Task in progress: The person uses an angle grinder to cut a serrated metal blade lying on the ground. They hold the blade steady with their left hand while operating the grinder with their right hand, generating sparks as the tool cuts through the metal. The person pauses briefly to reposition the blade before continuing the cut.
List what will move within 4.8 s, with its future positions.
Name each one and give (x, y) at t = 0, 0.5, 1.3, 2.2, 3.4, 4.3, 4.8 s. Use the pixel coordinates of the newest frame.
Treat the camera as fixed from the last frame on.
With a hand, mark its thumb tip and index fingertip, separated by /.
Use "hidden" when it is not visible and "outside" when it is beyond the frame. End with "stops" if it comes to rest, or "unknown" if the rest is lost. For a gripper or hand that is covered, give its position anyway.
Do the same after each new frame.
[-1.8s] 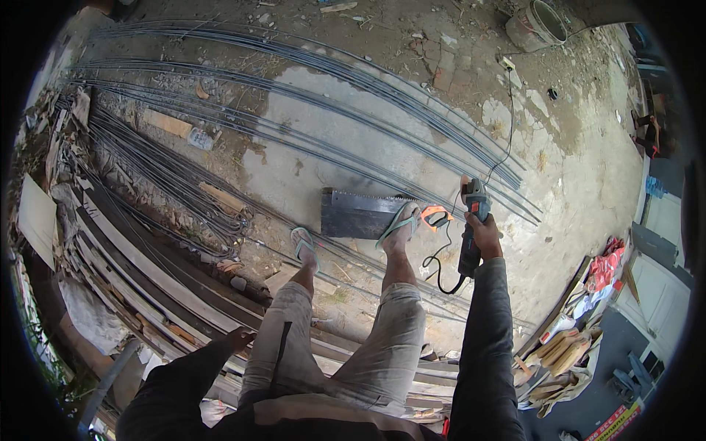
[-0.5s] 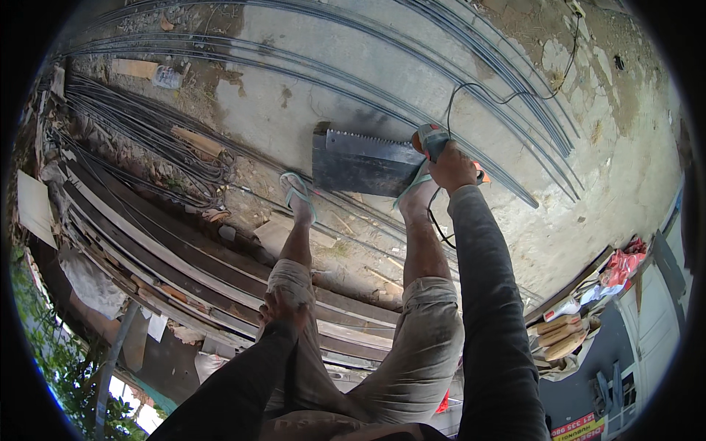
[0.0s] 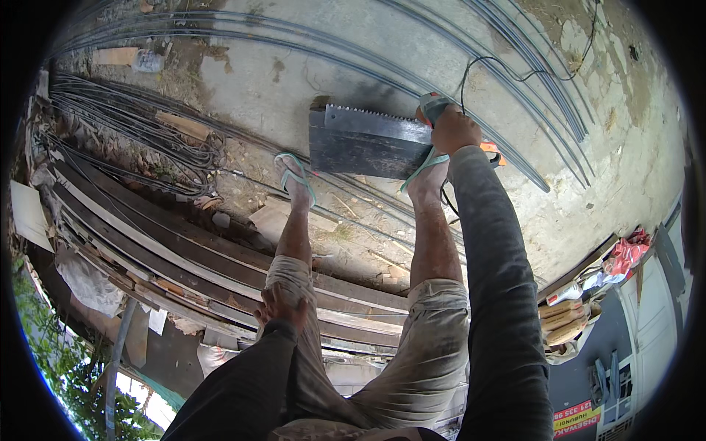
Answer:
corded angle grinder: (440, 115) (439, 114) (438, 114) (431, 109) (439, 115) (431, 113) (468, 143)
left hand: (303, 303)/(271, 283) (300, 300)/(269, 280) (298, 300)/(267, 280) (303, 303)/(274, 284) (302, 301)/(271, 282) (301, 302)/(271, 282) (290, 296)/(259, 278)
right hand: (443, 127)/(454, 116) (439, 125)/(454, 113) (434, 125)/(453, 114) (433, 121)/(445, 110) (444, 130)/(454, 115) (435, 122)/(447, 106) (457, 133)/(473, 130)

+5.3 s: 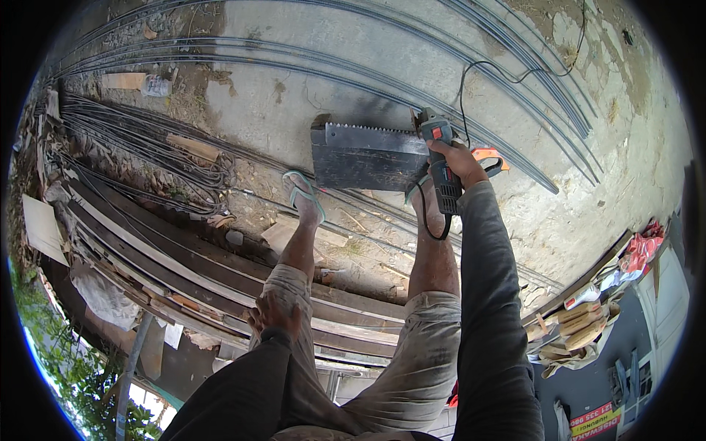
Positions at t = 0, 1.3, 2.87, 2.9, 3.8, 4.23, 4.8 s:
corded angle grinder: (441, 160) (443, 154) (435, 149) (435, 150) (435, 151) (437, 151) (441, 133)
left hand: (298, 309)/(267, 291) (303, 308)/(274, 291) (335, 125)/(330, 127) stops
right hand: (430, 143)/(432, 151) (430, 141)/(433, 144) (421, 130)/(427, 141) (420, 130)/(426, 141) (419, 132)/(422, 142) (422, 134)/(424, 143) (430, 117)/(434, 127)

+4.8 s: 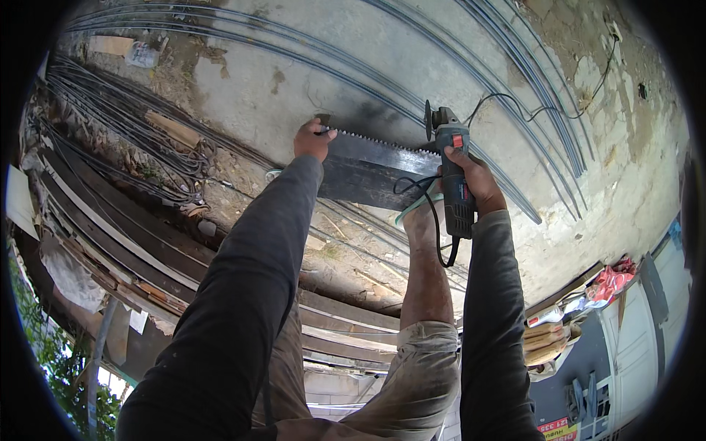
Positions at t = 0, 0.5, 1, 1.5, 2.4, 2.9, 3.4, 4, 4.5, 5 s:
corded angle grinder: (455, 169) (445, 178) (444, 181) (462, 200) (489, 223) (497, 239) (481, 195) (449, 159) (447, 153) (445, 152)
left hand: (333, 132)/(323, 130) (335, 133)/(325, 131) (335, 133)/(325, 132) (336, 132)/(326, 133) (385, 153)/(390, 138) (387, 147)/(387, 133) (329, 148)/(300, 119) (332, 141)/(307, 138) (358, 143)/(305, 126) (357, 143)/(308, 123)
right hand: (449, 151)/(446, 158) (434, 160)/(434, 169) (434, 164)/(433, 169) (467, 180)/(457, 188) (494, 204)/(491, 204) (506, 223)/(500, 220) (469, 193)/(495, 190) (451, 174)/(465, 162) (449, 171)/(463, 154) (447, 171)/(461, 153)

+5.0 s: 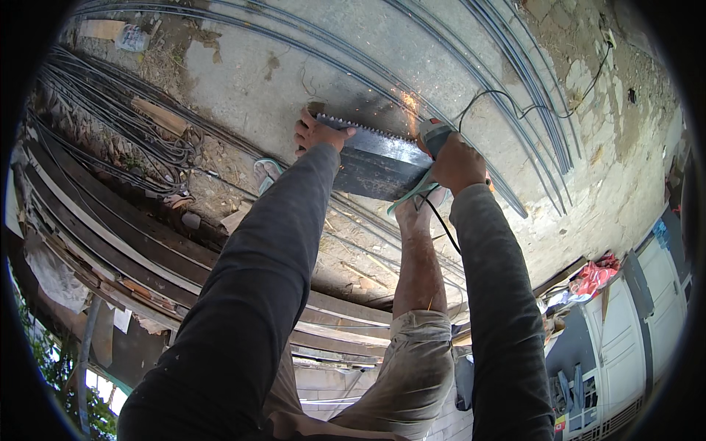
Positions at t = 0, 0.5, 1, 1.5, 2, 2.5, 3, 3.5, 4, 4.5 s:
corded angle grinder: (441, 143) (438, 143) (449, 135) (458, 176) (444, 175) (441, 175) (443, 174) (439, 173) (436, 172) (448, 169)
left hand: (351, 132)/(302, 111) (352, 132)/(302, 111) (352, 131)/(303, 111) (291, 241)/(280, 211) (281, 331)/(247, 301) (282, 322)/(252, 298) stops
right hand: (443, 162)/(457, 145) (439, 157)/(453, 143) (448, 155)/(468, 141) (455, 157)/(448, 165) (434, 165)/(432, 166) (432, 163)/(430, 165) (437, 161)/(432, 162) (430, 162)/(428, 160) (428, 163)/(426, 162) (441, 159)/(439, 154)

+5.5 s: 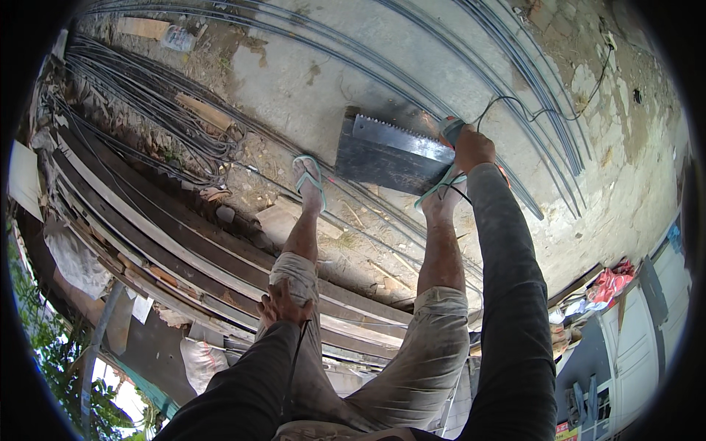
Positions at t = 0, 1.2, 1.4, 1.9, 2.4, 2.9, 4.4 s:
corded angle grinder: (457, 136) (466, 133) (479, 154) (463, 170) (459, 169) (458, 167) (454, 133)
right hand: (463, 148)/(471, 136) (466, 150)/(480, 137) (471, 159)/(488, 150) (456, 155)/(453, 161) (453, 153)/(450, 160) (450, 153)/(449, 160) (452, 143)/(468, 132)

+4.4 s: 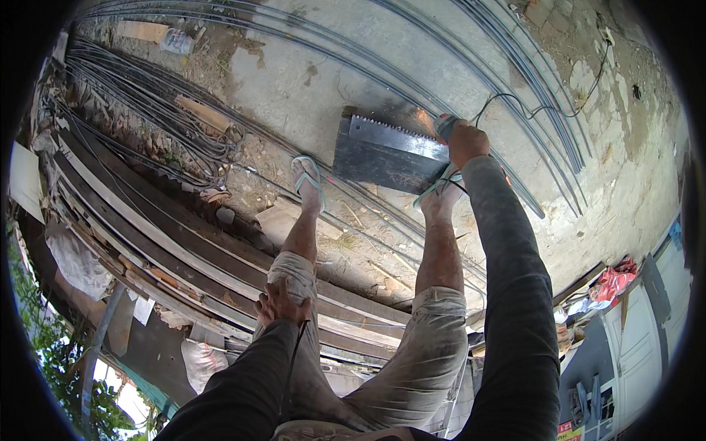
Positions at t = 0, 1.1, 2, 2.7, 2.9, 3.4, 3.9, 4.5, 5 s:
corded angle grinder: (451, 131) (447, 131) (471, 151) (458, 171) (457, 174) (453, 175) (453, 175) (448, 174) (451, 167)
left hand: (307, 303)/(281, 279) (307, 303)/(280, 278) (302, 299)/(279, 274) (401, 214)/(396, 188) (393, 230)/(389, 204) (305, 296)/(276, 271) stops
right hand: (450, 141)/(465, 130) (456, 140)/(465, 125) (460, 152)/(477, 148) (461, 153)/(453, 161) (460, 156)/(452, 163) (458, 157)/(449, 164) (459, 160)/(453, 164) (455, 159)/(448, 162) (453, 152)/(443, 157)

